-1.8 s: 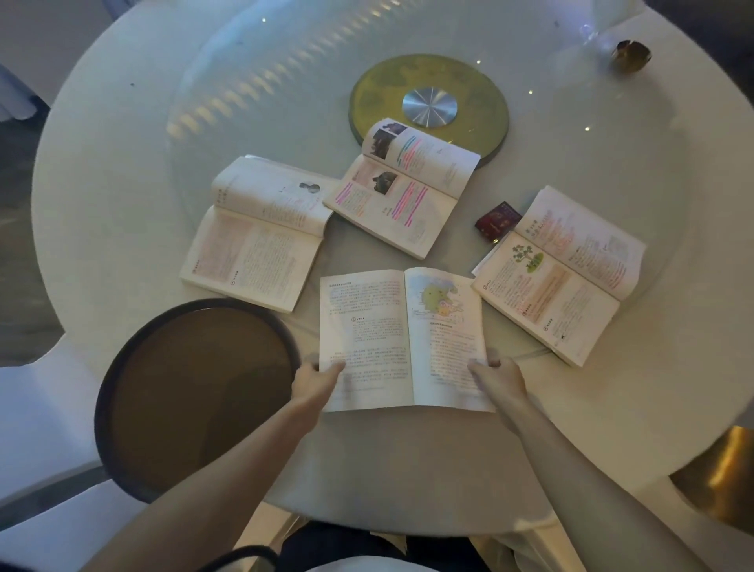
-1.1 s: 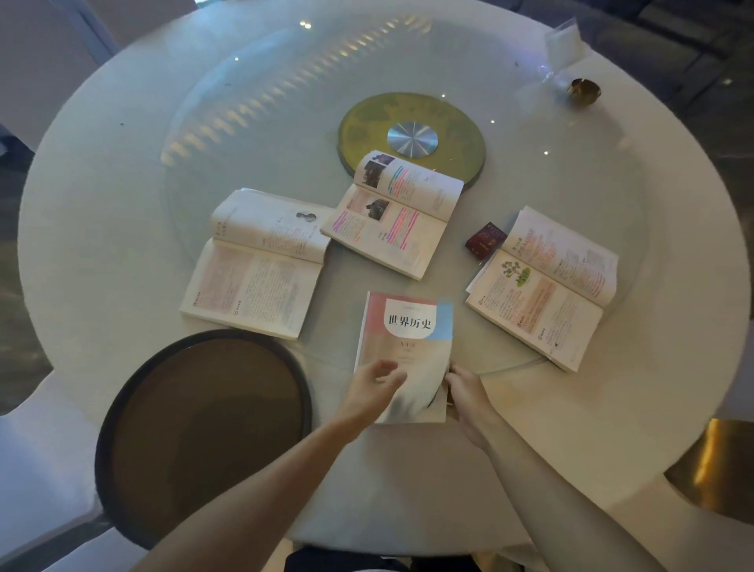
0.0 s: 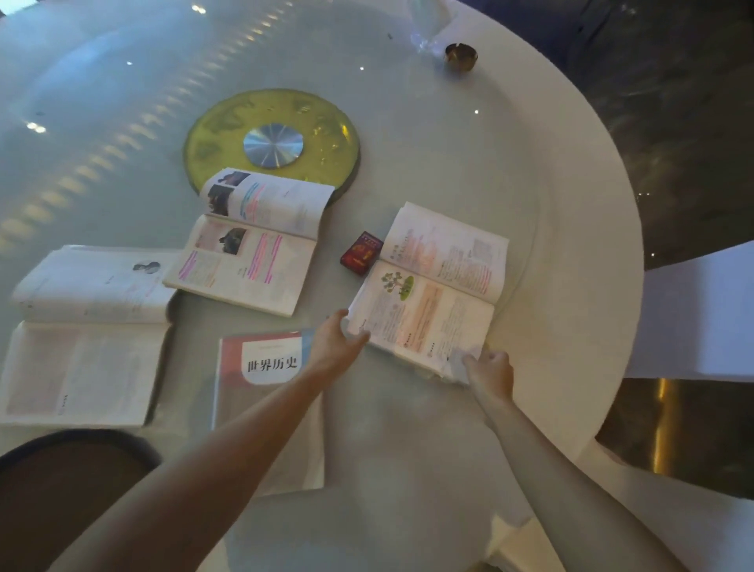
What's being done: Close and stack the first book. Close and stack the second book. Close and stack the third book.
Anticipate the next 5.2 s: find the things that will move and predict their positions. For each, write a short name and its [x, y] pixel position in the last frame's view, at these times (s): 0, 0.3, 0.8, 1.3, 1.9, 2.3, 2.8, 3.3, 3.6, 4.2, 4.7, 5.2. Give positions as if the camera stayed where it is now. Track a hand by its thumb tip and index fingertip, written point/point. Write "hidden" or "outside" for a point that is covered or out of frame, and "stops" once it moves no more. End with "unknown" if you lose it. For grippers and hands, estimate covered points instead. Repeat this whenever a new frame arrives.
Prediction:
World History book with green warship cover: [430, 292] [434, 290] [434, 330] [432, 350] [436, 329] [433, 333] [443, 359] [333, 385] [286, 404] [280, 411] [273, 414] [270, 407]
left hand: [367, 332]/[346, 311] [378, 321]/[358, 303] [362, 357]/[364, 369] [364, 354]/[372, 362] [408, 355]/[404, 366] [412, 353]/[408, 360] [400, 357]/[396, 349] [278, 374]/[279, 369] [232, 420]/[232, 396] [232, 439]/[226, 414] [233, 443]/[233, 425] [165, 398]/[162, 391]
right hand: [463, 355]/[478, 359] [466, 353]/[464, 353] [483, 409]/[474, 406] [515, 393]/[505, 384] [493, 322]/[496, 330] [492, 327]/[498, 321] [479, 381]/[477, 392] [377, 396]/[373, 398] [331, 410]/[334, 417] [319, 422]/[313, 420] [314, 412]/[316, 420] [268, 370]/[278, 365]

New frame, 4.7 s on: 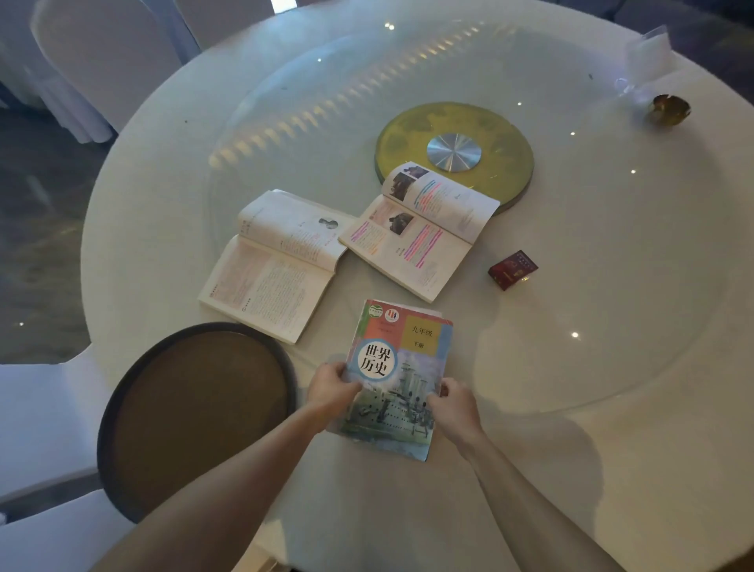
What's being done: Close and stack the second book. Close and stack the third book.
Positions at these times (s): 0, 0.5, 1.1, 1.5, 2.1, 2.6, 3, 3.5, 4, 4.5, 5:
Chinese History book with golden relief cover: [279, 265] [279, 265] [282, 268] [278, 280] [292, 290] [295, 302] [294, 307] [297, 279] [403, 342] [404, 376] [401, 379]
left hand: [359, 388]/[361, 374] [321, 329]/[315, 323] [220, 282]/[214, 287] [204, 289]/[209, 292] [214, 264]/[231, 271] [286, 319]/[286, 326] [277, 313]/[277, 327] [262, 262]/[261, 258] [358, 322]/[358, 317] [355, 361]/[356, 344] [356, 360]/[353, 354]
right hand: [432, 394]/[431, 401] [407, 339]/[414, 339] [309, 307]/[308, 312] [315, 311]/[329, 312] [337, 266]/[324, 283] [319, 271]/[325, 255] [314, 277]/[320, 268] [322, 285]/[321, 292] [432, 352]/[425, 352] [436, 393]/[436, 389] [438, 380]/[437, 386]

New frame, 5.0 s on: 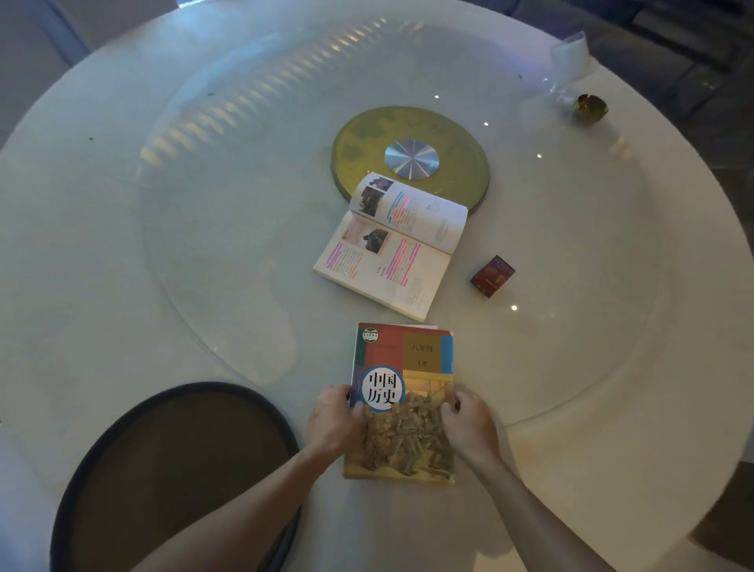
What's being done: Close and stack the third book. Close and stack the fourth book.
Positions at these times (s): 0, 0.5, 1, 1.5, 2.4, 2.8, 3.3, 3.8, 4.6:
Chinese History book with horse chariot cover: [392, 244] [396, 241] [384, 249] [380, 267] [369, 273] [374, 259] [385, 236] [406, 303] [405, 400]
left hand: [361, 399]/[354, 391] [342, 268]/[320, 257] [318, 265]/[317, 270] [306, 257]/[311, 260] [333, 286]/[330, 289] [350, 268]/[343, 272] [368, 226]/[367, 220] [369, 300]/[365, 290] [365, 408]/[361, 398]
right hand: [449, 403]/[447, 408] [442, 300]/[441, 315] [424, 283]/[424, 287] [444, 278]/[427, 279] [404, 260]/[411, 239] [407, 261]/[423, 252] [417, 250]/[413, 259] [447, 306]/[447, 301] [452, 411]/[448, 419]

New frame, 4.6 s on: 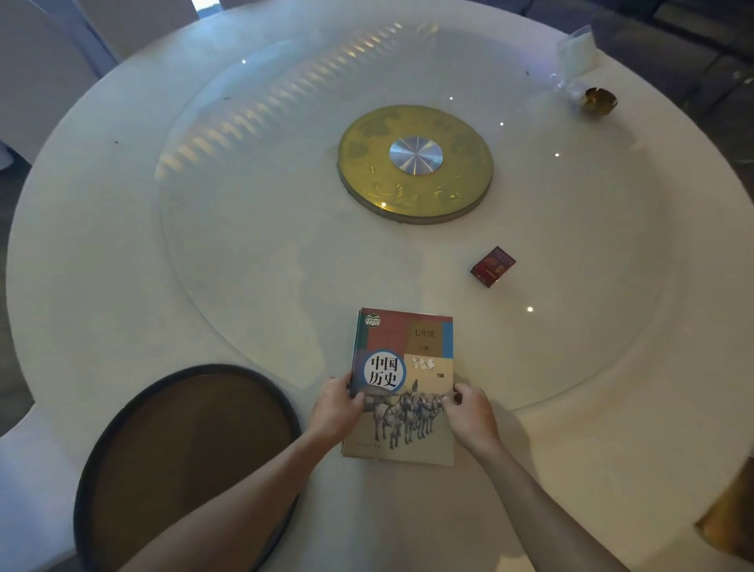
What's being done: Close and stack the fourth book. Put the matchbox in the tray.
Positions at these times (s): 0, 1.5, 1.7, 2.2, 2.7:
Chinese History book with horse chariot cover: [402, 386] [409, 358] stops
small red matchbox: [492, 267] [492, 267] [490, 268] [470, 261] [302, 331]
left hand: [363, 391]/[360, 382] [469, 272]/[455, 267] [476, 278]/[461, 272] [462, 261]/[446, 253] [282, 345]/[269, 337]
right hand: [448, 396]/[444, 404] [504, 277]/[512, 261] [506, 273]/[511, 257] [488, 264]/[491, 260] [317, 332]/[318, 324]

